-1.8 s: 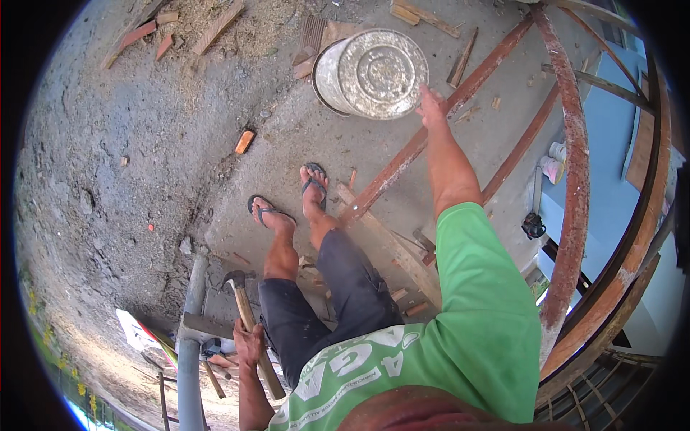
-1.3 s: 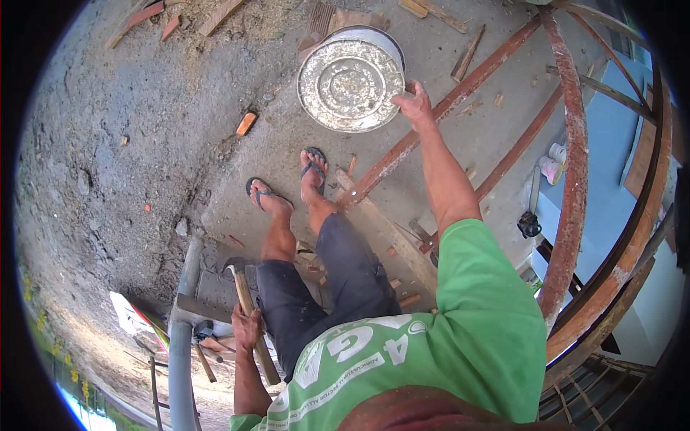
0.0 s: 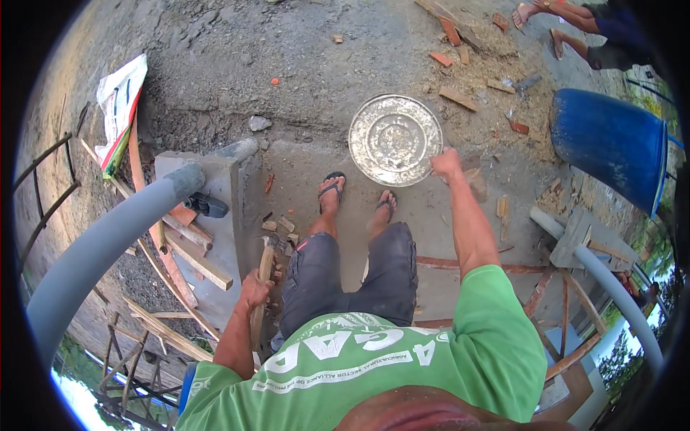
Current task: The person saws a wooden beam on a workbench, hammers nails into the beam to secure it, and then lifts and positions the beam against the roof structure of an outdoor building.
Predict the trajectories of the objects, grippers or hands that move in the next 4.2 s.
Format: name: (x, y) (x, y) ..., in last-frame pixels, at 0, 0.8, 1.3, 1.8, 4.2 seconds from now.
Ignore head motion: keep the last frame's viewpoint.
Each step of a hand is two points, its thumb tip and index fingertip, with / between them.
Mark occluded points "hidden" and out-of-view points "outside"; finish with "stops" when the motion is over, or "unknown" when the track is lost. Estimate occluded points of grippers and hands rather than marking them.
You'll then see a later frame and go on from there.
white paint-stained bucket: (395, 140) (340, 89) stops
claw hammer with wooden handle: (263, 278) (365, 309) (417, 327) outside outside
short brown wooden plank: (466, 427) (466, 427) (466, 427) (466, 427) (471, 396)
left hand: (271, 282)/(266, 276) (374, 310)/(368, 309) (440, 319)/(430, 324) (459, 430)/outside outside
right hand: (433, 158)/(435, 155) (405, 109)/(410, 108) (350, 121)/(351, 122) (340, 135)/(340, 133) unknown

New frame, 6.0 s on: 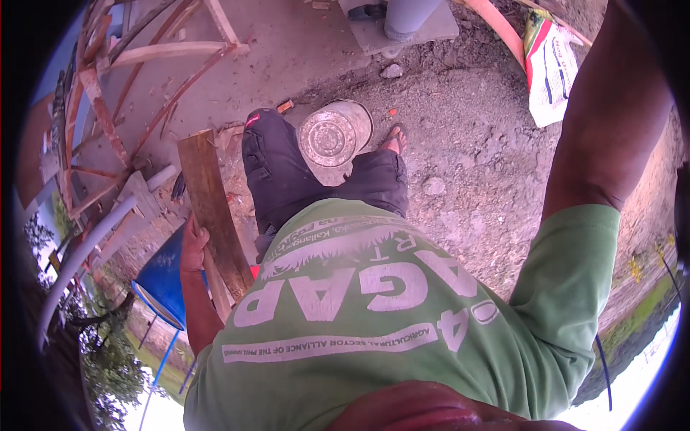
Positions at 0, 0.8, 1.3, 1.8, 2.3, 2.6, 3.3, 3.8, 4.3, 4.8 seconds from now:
claw hammer with wooden handle: (207, 264) (227, 275) (131, 259) hidden hidden hidden hidden hidden hidden hidden
short brown wooden plank: (216, 215) (229, 234) (133, 230) hidden hidden hidden hidden hidden hidden hidden
left hand: (208, 229)/(204, 203) (224, 252)/(224, 227) (134, 255)/(123, 213) unknown

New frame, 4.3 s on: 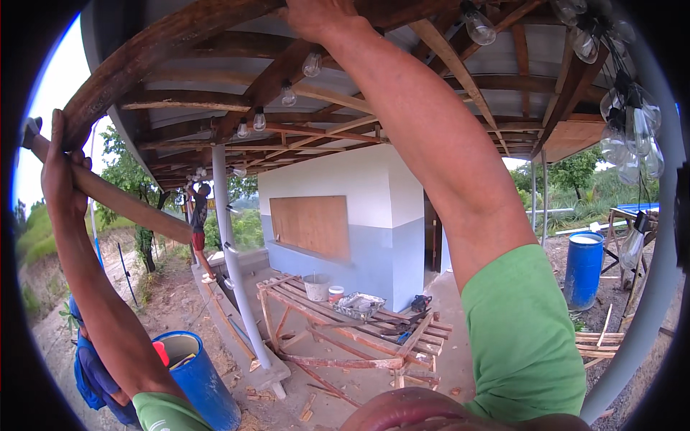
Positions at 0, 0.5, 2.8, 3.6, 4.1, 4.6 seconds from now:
claw hammer with wooden handle: (102, 191) (62, 176) hidden hidden (113, 352) (225, 388)
short brown wooden plank: (205, 19) (155, 28) outside (227, 11) outside outside
right hand: (275, 7)/outside (260, 8)/outside outside (234, 39)/outside (284, 5)/outside outside

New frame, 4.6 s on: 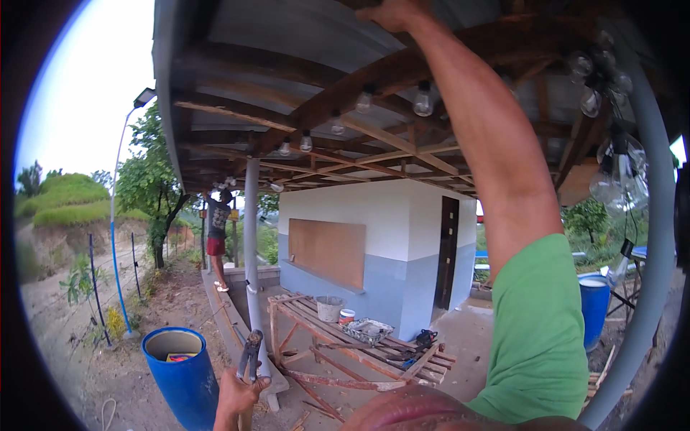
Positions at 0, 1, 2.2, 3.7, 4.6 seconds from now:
claw hammer with wooden handle: (246, 377) outside outside (381, 104) (378, 107)
left hand: (271, 384)/(257, 370) outside outside/(345, 430) (404, 107)/(385, 98) (396, 108)/(375, 101)

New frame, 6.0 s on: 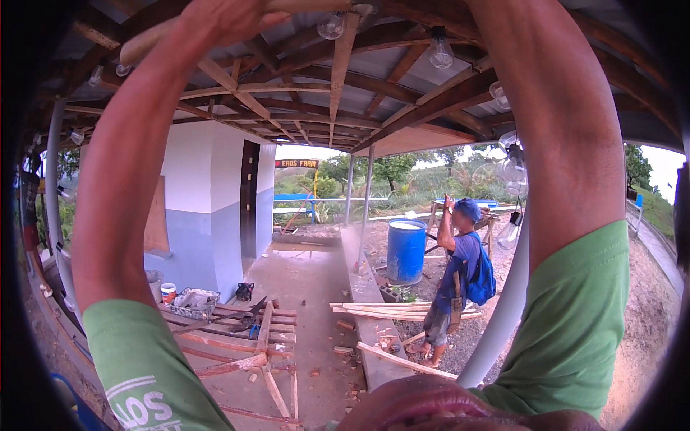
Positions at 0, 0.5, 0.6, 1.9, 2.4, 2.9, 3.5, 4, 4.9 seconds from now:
claw hammer with wooden handle: (259, 11) (265, 20) (280, 63) (286, 29) (145, 39) (131, 63) (276, 19) (297, 35) (224, 98)
left hand: (286, 28)/(261, 6) (280, 33)/(252, 12) (277, 80)/(248, 58) (286, 33)/(252, 13) (277, 5)/(227, 7) (278, 9)/(228, 12) (292, 36)/(249, 25) (296, 42)/(263, 21) (240, 105)/(254, 110)

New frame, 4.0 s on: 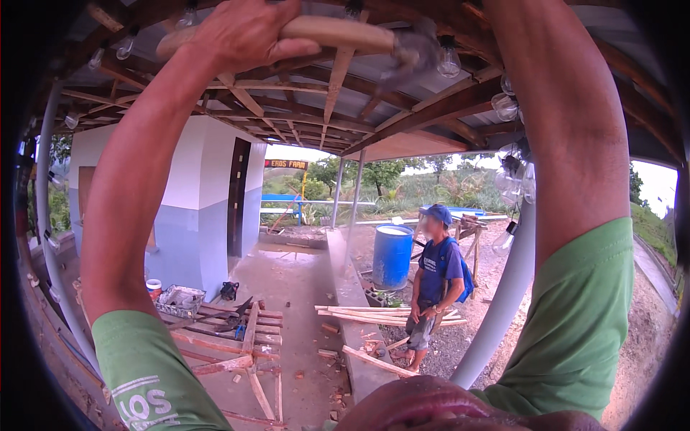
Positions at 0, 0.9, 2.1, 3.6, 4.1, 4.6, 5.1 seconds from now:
claw hammer with wooden handle: (304, 30) (224, 88) (287, 57) (240, 3) (278, 8) (312, 26) (229, 4)
left hand: (302, 38)/(271, 13) (241, 97)/(254, 104) (304, 31)/(302, 45) outside (235, 7)/outside (244, 13)/outside (227, 5)/outside

